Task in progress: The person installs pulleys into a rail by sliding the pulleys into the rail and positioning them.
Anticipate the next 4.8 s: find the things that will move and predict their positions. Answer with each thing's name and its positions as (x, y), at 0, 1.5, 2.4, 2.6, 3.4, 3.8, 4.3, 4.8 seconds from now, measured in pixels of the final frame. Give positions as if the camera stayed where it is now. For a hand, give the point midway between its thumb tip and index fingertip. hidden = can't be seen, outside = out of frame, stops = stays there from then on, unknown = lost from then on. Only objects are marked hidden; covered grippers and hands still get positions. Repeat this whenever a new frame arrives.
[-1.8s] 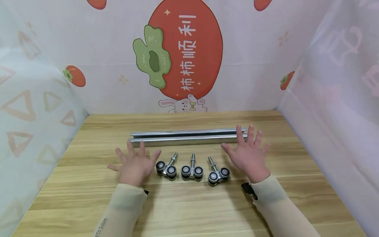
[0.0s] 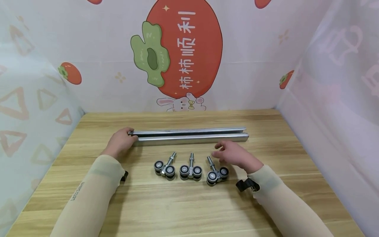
metal four-wheel pulley with bolt: (216, 172) (217, 168) (221, 159) (222, 157) (224, 155) (225, 160) stops
right hand: (210, 151) (208, 157) (214, 147) (215, 144) (220, 139) (222, 139) (222, 156) (225, 153)

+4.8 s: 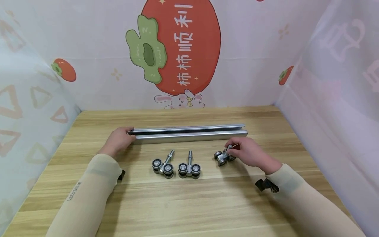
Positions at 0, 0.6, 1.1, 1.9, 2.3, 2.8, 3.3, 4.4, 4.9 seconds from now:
metal four-wheel pulley with bolt: (225, 155) (232, 152) (244, 147) (263, 138) (270, 135) (270, 133) (265, 133) (254, 132) (253, 131)
right hand: (224, 150) (232, 147) (245, 140) (267, 130) (273, 127) (273, 126) (268, 125) (257, 124) (255, 124)

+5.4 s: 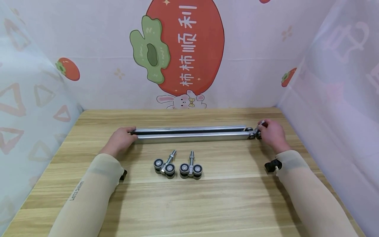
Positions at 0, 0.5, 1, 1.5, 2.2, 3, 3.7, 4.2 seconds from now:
metal four-wheel pulley with bolt: (255, 132) (253, 132) (252, 131) (250, 131) (246, 130) (238, 129) (230, 129) (221, 130)
right hand: (258, 125) (255, 125) (252, 125) (251, 122) (246, 123) (239, 124) (230, 124) (220, 124)

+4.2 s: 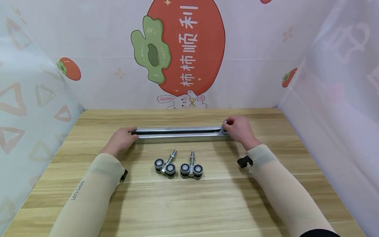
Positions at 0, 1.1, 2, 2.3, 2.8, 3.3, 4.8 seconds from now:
metal four-wheel pulley with bolt: (222, 130) (205, 129) (188, 131) (181, 131) (170, 131) (162, 131) (143, 130)
right hand: (221, 125) (202, 126) (184, 127) (177, 128) (166, 128) (157, 128) (139, 128)

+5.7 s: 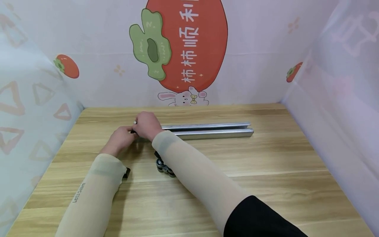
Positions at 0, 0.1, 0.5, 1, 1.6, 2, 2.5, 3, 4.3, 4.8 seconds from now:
right hand: (133, 128) (132, 128) (134, 126) (156, 111) (200, 103) (217, 113) (220, 126) (212, 140) (199, 146) (197, 148)

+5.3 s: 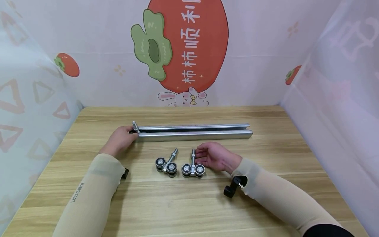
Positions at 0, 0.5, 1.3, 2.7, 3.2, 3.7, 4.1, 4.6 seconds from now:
metal four-wheel pulley with bolt: (193, 167) (193, 167) (198, 164) (206, 151) (206, 151) (211, 150) (224, 148) (243, 145)
right hand: (193, 150) (191, 151) (193, 149) (205, 140) (204, 145) (210, 144) (223, 142) (243, 139)

